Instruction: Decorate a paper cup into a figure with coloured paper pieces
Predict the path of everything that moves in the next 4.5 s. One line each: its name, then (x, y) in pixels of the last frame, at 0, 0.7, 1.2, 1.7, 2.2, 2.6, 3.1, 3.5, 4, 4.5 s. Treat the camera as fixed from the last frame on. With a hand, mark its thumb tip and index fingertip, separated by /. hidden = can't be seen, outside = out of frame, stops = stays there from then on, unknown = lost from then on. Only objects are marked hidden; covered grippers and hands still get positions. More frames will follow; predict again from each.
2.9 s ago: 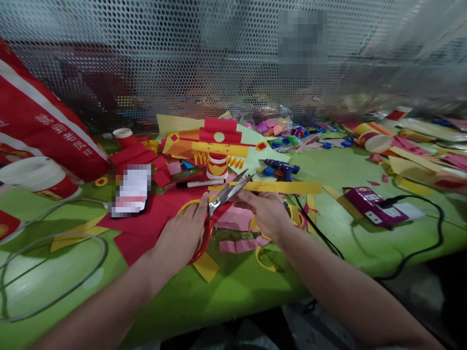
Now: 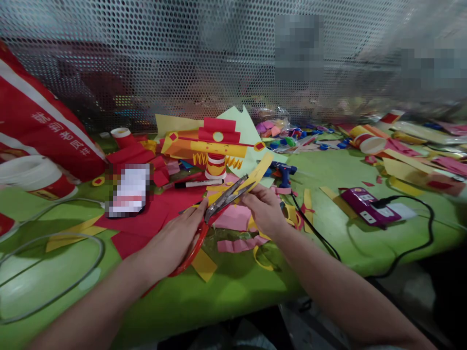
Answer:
left hand: (197, 227)/(210, 200) (198, 228)/(208, 202) (197, 232)/(209, 200) (190, 225)/(206, 200) (182, 222)/(201, 198) (181, 222)/(200, 200) (180, 222)/(200, 200) (180, 222)/(200, 200) (179, 223)/(199, 200) (189, 224)/(201, 201)
right hand: (238, 197)/(236, 197) (236, 200)/(233, 202) (236, 200)/(233, 203) (235, 200)/(229, 200) (235, 203)/(230, 204) (235, 205)/(229, 205) (233, 203)/(233, 200) stops

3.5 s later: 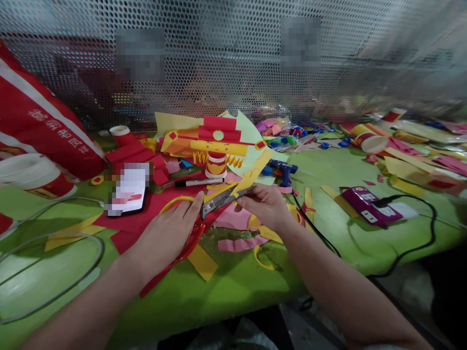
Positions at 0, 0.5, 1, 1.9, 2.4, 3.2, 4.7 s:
yellow paper strip: (253, 172) (256, 175) (260, 175) (259, 173) (245, 187) (246, 194) (241, 194)
left hand: (180, 221)/(200, 199) (179, 222)/(200, 199) (189, 224)/(201, 200) (193, 225)/(205, 203) (186, 221)/(204, 200) (185, 225)/(205, 208) (195, 225)/(209, 208)
right hand: (236, 202)/(235, 200) (237, 202)/(234, 199) (236, 201)/(232, 200) (238, 198)/(237, 201) (243, 203)/(239, 211) (248, 205)/(243, 211) (245, 209)/(242, 214)

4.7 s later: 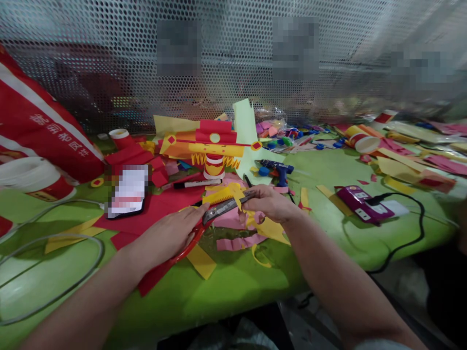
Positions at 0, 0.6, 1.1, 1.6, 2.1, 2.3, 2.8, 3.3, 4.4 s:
scissors with red and yellow handles: (206, 216) (199, 208) (204, 213) (207, 217) (204, 201) (201, 199) (192, 199) (210, 205) (219, 209)
yellow paper strip: (238, 194) (235, 207) (240, 204) (247, 165) (236, 182) (233, 186) (239, 187) (273, 170) (252, 188)
left hand: (194, 225)/(207, 209) (186, 218)/(200, 201) (187, 223)/(204, 206) (191, 226)/(210, 209) (218, 203)/(213, 192) (220, 205)/(212, 191) (201, 205)/(203, 200) (204, 226)/(211, 192) (209, 223)/(213, 192)
right hand: (243, 209)/(239, 214) (236, 217)/(244, 218) (232, 186)/(218, 191) (242, 181)/(244, 167) (227, 192)/(229, 191) (225, 194)/(227, 196) (231, 190)/(233, 192) (260, 167)/(259, 171) (238, 186)/(240, 185)

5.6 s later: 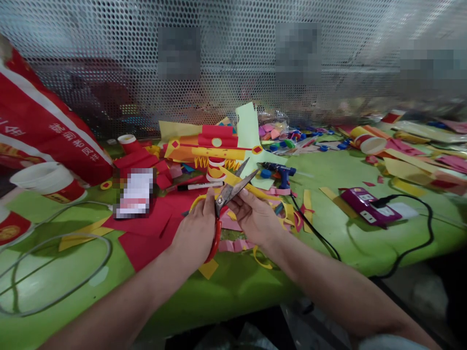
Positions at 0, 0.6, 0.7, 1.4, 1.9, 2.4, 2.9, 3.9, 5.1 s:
scissors with red and yellow handles: (218, 204) (215, 203) (214, 204) (208, 203) (208, 204) (207, 205) (207, 206) (223, 212) (225, 215)
yellow paper strip: (250, 188) (255, 187) (254, 187) (250, 187) (249, 187) (248, 185) (250, 185) (267, 195) (265, 196)
left hand: (200, 217)/(210, 194) (198, 212)/(208, 191) (197, 212)/(206, 192) (189, 213)/(202, 194) (184, 216)/(201, 196) (183, 217)/(201, 196) (184, 217)/(201, 196) (206, 233)/(217, 205) (218, 226)/(226, 216)
right hand: (239, 189)/(240, 186) (240, 189)/(240, 186) (241, 189)/(241, 186) (237, 194)/(236, 192) (235, 197)/(236, 194) (235, 196)/(234, 194) (234, 196)/(234, 193) (242, 190)/(241, 186) (244, 190)/(239, 187)

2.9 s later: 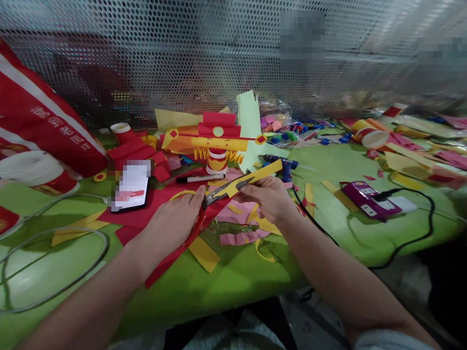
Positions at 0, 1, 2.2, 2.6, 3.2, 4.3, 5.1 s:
scissors with red and yellow handles: (207, 199) (225, 205) (226, 208) (203, 201) (210, 206) stops
yellow paper strip: (254, 177) (273, 187) (271, 188) (267, 168) (256, 173) (252, 175) (249, 169)
left hand: (184, 211)/(201, 189) (207, 226)/(218, 198) (219, 219)/(228, 209) (194, 203)/(208, 195) (197, 218)/(208, 192) (187, 216)/(203, 191) (191, 217)/(204, 190)
right hand: (237, 189)/(237, 185) (246, 182)/(245, 178) (249, 182)/(243, 179) (248, 177)/(243, 181) (238, 194)/(235, 192) (235, 202)/(230, 197) (233, 200)/(232, 196)

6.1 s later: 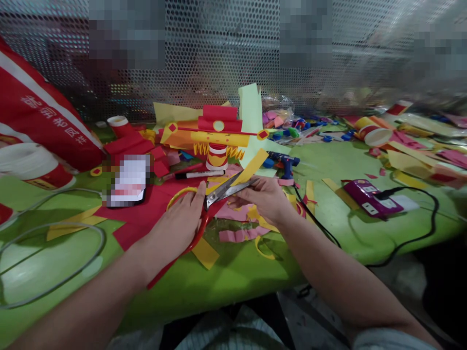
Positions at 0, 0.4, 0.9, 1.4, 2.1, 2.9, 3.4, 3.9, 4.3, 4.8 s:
yellow paper strip: (252, 168) (249, 168) (248, 171) (251, 172) (256, 175) (242, 163) (255, 170) (253, 170) (239, 170) (237, 175)
left hand: (190, 214)/(204, 185) (186, 212)/(203, 186) (185, 211)/(202, 184) (185, 211)/(201, 186) (192, 215)/(205, 189) (189, 212)/(202, 190) (198, 217)/(207, 193) stops
right hand: (230, 195)/(229, 193) (230, 196)/(230, 194) (232, 198)/(230, 194) (232, 197)/(231, 192) (234, 196)/(231, 195) (236, 190)/(238, 189) (235, 193)/(231, 192) (233, 192)/(232, 191) (240, 194)/(238, 200) (244, 196)/(240, 202)

